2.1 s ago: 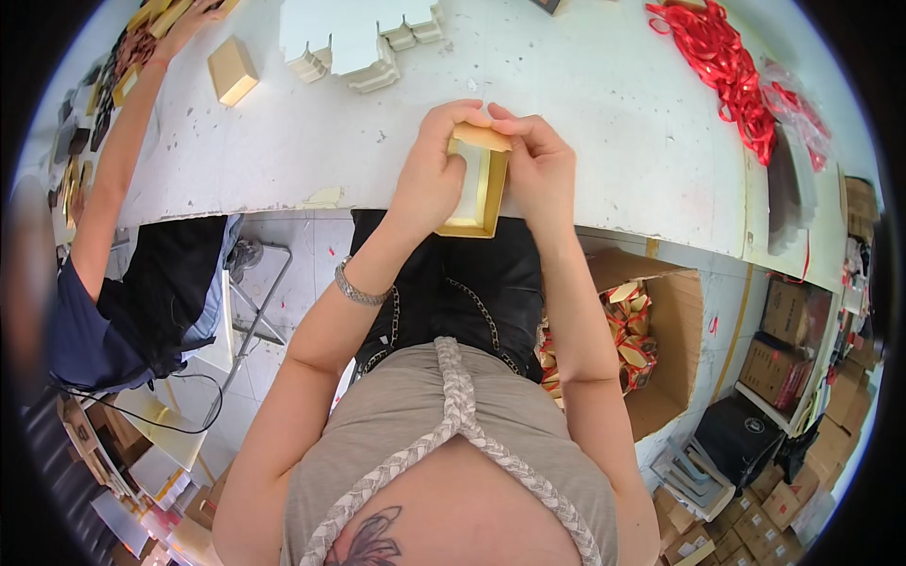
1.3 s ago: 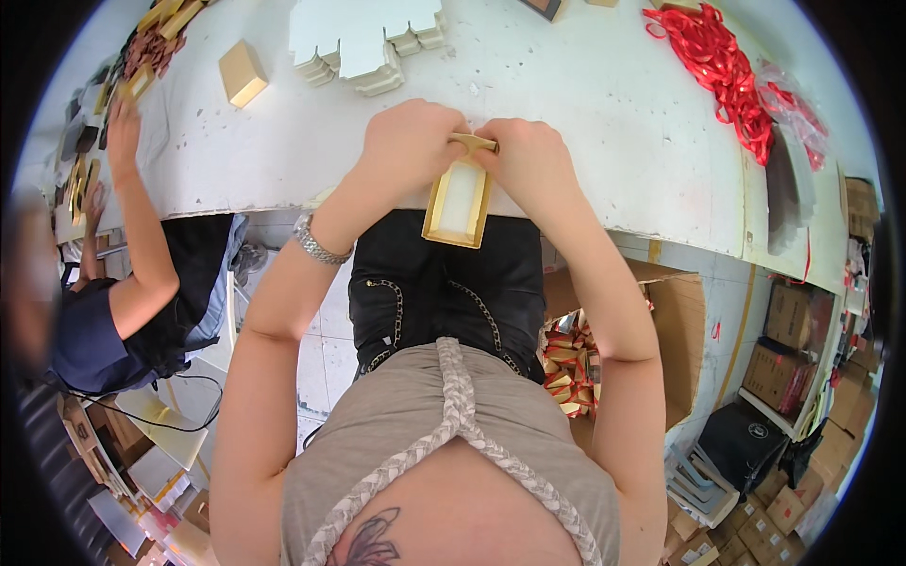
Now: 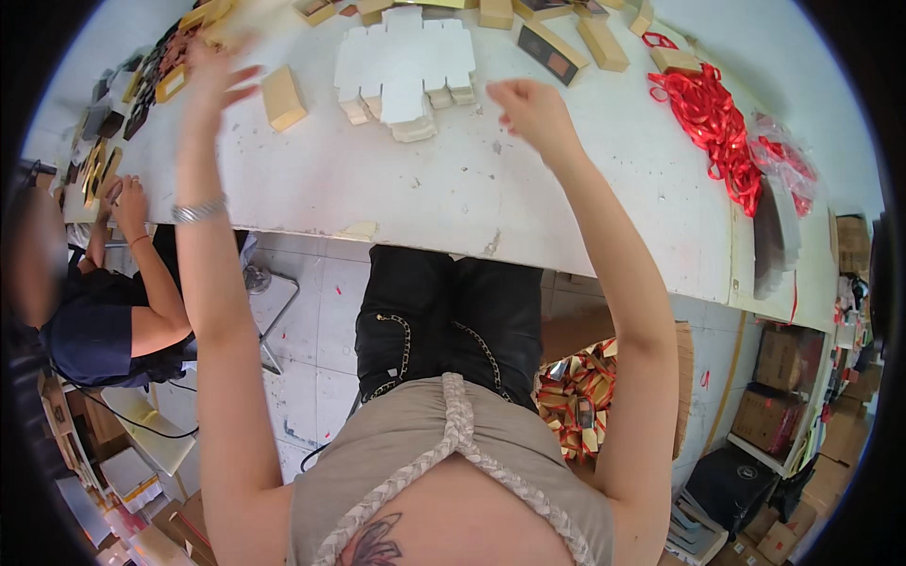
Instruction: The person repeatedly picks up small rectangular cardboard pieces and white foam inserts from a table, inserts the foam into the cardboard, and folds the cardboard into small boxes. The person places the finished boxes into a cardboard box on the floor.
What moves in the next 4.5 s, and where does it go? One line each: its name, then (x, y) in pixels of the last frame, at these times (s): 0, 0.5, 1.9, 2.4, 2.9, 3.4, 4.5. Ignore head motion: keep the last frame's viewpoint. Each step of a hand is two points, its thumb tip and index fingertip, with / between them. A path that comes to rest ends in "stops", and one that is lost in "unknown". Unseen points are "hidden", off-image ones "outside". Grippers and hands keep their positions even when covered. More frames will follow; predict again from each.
gold and white folding cardboard box: (403, 59) (431, 55) (492, 205) (497, 204) (490, 216) (484, 224) (477, 237)
left hand: (244, 41)/(240, 32) (374, 84)/(356, 66) (470, 209)/(465, 176) (476, 204)/(478, 145) (470, 198)/(491, 159) (471, 200)/(496, 163) (474, 186)/(490, 169)
right hand: (485, 89)/(493, 99) (500, 50)/(514, 57) (512, 217)/(526, 199) (519, 208)/(535, 173) (515, 184)/(515, 173) (515, 177)/(502, 171) (496, 196)/(517, 153)

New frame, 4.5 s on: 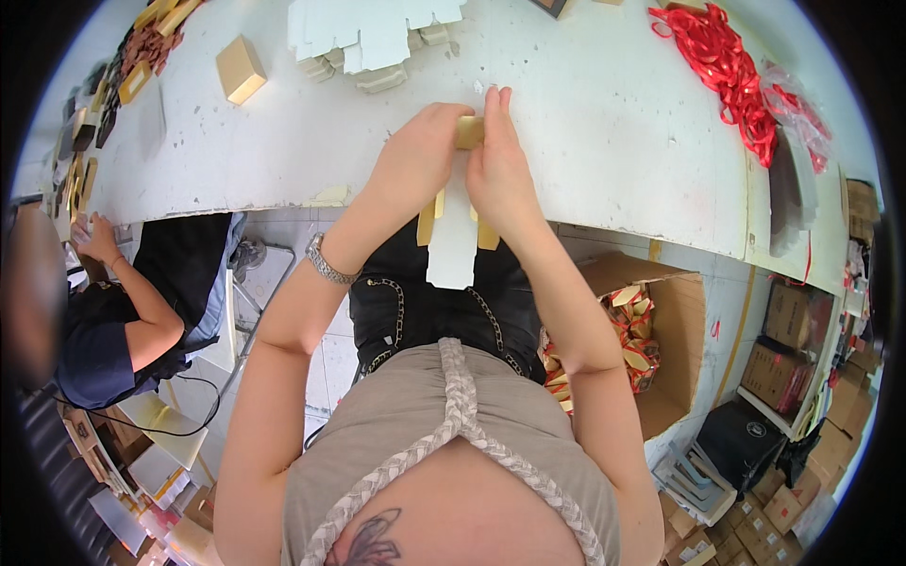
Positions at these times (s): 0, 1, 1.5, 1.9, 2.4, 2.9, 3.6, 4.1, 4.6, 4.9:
gold and white folding cardboard box: (459, 191) (448, 126) (479, 146) (474, 169) (472, 176) (469, 181) (457, 190) (420, 136) hidden hidden
gold and white folding cardboard box: (375, 17) (375, 17) (375, 17) (375, 17) (375, 17) (375, 17) (375, 17) (375, 17) (393, 0) (458, 71)
left hand: (450, 134)/(467, 112) (410, 127)/(398, 108) (451, 148)/(459, 97) (456, 150)/(463, 113) (449, 159)/(476, 119) (446, 168)/(477, 101) (450, 125)/(450, 118) (379, 95)/(386, 73) (316, 8)/(273, 3) (406, 69)/(391, 36)
right hand: (477, 142)/(497, 92) (462, 173)/(457, 159) (500, 148)/(500, 105) (503, 126)/(492, 116) (501, 132)/(484, 100) (488, 133)/(478, 114) (486, 138)/(484, 126) (449, 117)/(452, 92) outside (521, 92)/(535, 36)

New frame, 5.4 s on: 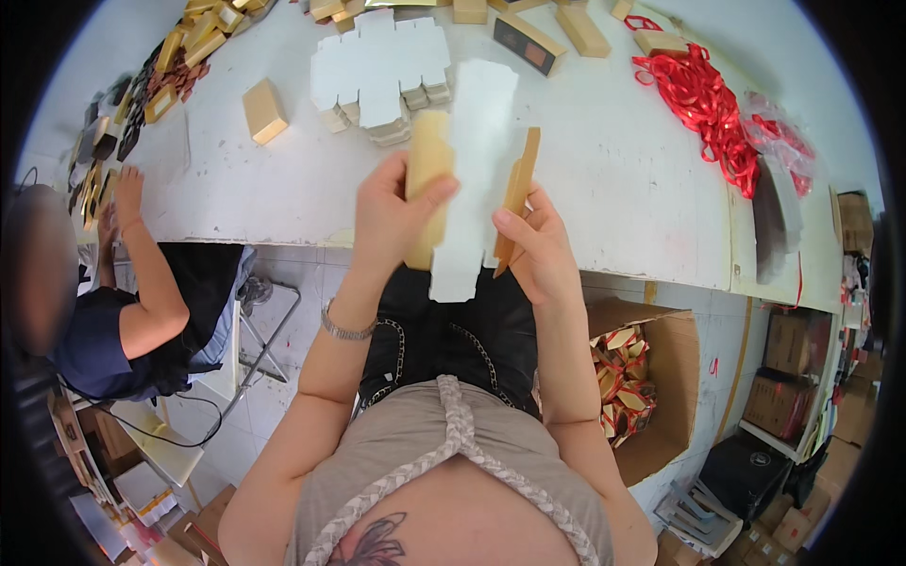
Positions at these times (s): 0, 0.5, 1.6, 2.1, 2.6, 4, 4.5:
gold and white folding cardboard box: (469, 187) (474, 181) (463, 216) (458, 223) (462, 232) (445, 206) (461, 212)
left hand: (444, 183)/(436, 168) (453, 210)/(445, 159) (447, 197)/(458, 156) (446, 203)/(464, 162) (451, 206)/(473, 165) (428, 167)/(426, 149) (439, 190)/(435, 149)
right hand: (499, 205)/(495, 173) (480, 181)/(492, 156) (490, 167)/(487, 159) (488, 181)/(473, 161) (496, 171)/(479, 159) (454, 185)/(455, 177) (497, 202)/(500, 169)

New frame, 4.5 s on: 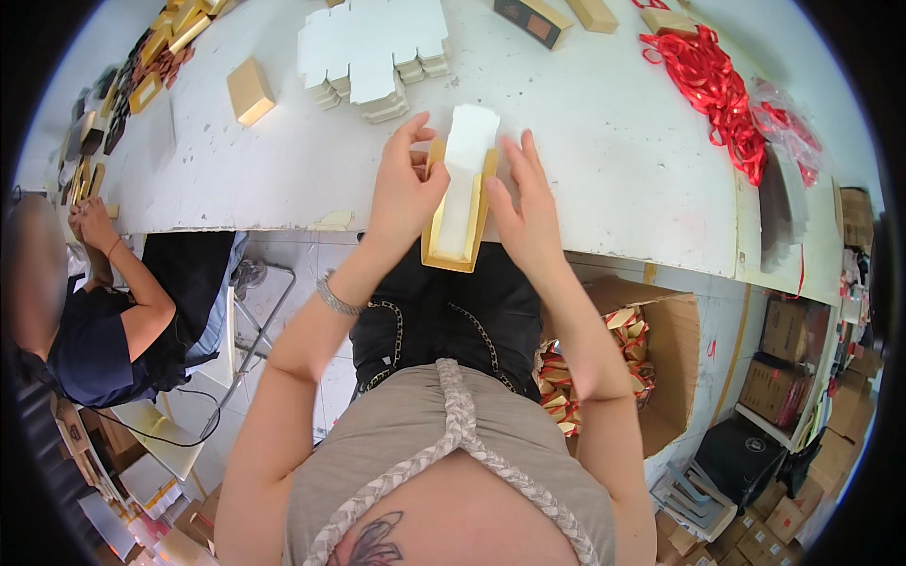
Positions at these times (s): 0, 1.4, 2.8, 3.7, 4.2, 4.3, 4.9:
gold and white folding cardboard box: (462, 191) (463, 222) (477, 222) hidden hidden hidden hidden
gold and white folding cardboard box: (371, 40) (371, 40) (371, 40) (392, 32) (446, 147) (446, 163) (467, 185)
left hand: (437, 167)/(434, 123) (452, 198)/(465, 161) (451, 175)/(449, 158) (313, 84)/(292, 67) (408, 138)/(383, 98) (406, 134)/(382, 104) (457, 212)/(437, 168)
right hand: (500, 180)/(503, 145) (490, 173)/(476, 164) (480, 175)/(476, 163) (477, 20)/(486, 27) (465, 209)/(487, 151) (511, 190)/(487, 148) (480, 189)/(493, 186)

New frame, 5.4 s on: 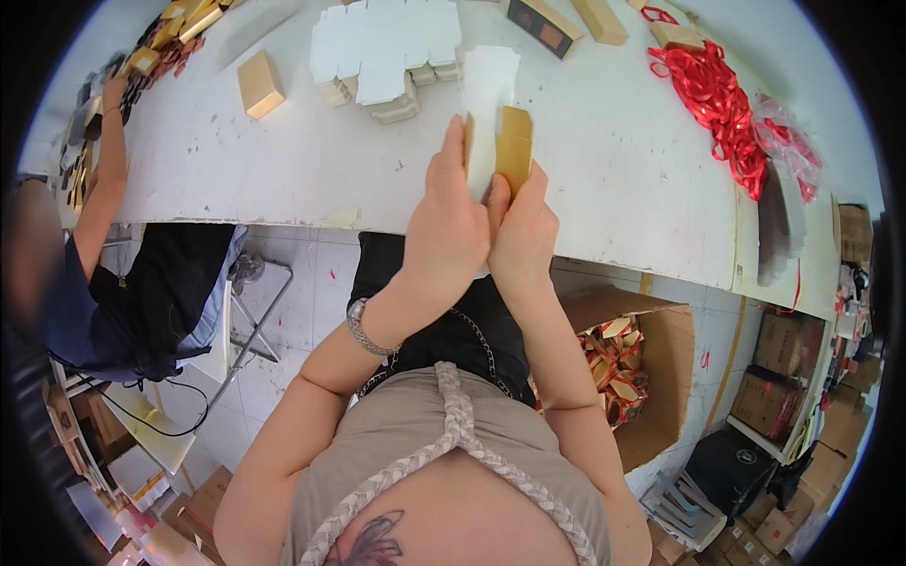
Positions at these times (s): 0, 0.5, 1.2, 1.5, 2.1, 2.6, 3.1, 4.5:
gold and white folding cardboard box: (486, 170) (484, 178) (475, 198) (478, 203) (484, 212) (463, 207) (467, 218) (479, 162)
left hand: (472, 196)/(448, 120) (467, 205)/(458, 130) (452, 184)/(466, 138) (457, 185)/(473, 139) (455, 195)/(484, 161) (445, 184)/(476, 151) (452, 187)/(484, 156) (442, 179)/(449, 124)
right hand: (495, 178)/(516, 154) (491, 182)/(498, 155) (497, 165)/(491, 143) (513, 147)/(506, 144) (522, 164)/(511, 153) (497, 172)/(497, 144) (492, 167)/(491, 145) (508, 191)/(531, 152)

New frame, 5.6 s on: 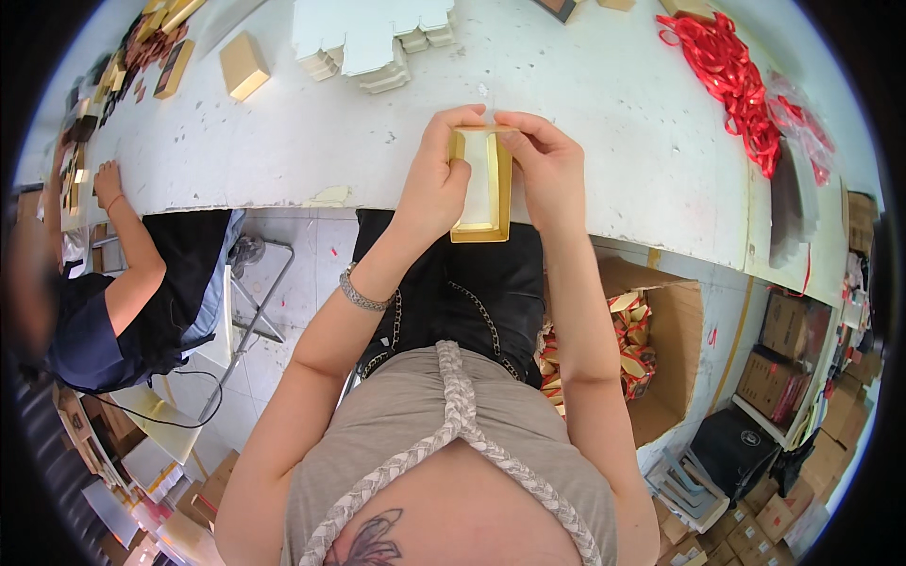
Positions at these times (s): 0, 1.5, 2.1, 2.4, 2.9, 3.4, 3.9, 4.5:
gold and white folding cardboard box: (480, 184) (481, 209) hidden hidden hidden hidden hidden hidden
gold and white folding cardboard box: (371, 20) (371, 20) (371, 20) (354, 2) outside (483, 106) (499, 160) (459, 162)
left hand: (455, 164)/(475, 118) (473, 141)/(485, 124) (240, 19)/(247, 11) (308, 27)/(285, 12) (325, 43)/(316, 28) (415, 96)/(413, 71) (460, 181)/(440, 150) (444, 156)/(432, 98)
right hand: (508, 132)/(498, 114) (508, 158)/(508, 147) (484, 107)/(492, 91) (430, 6)/(455, 10) outside/(492, 4) (519, 173)/(555, 114) (517, 156)/(501, 127) (499, 157)/(507, 133)

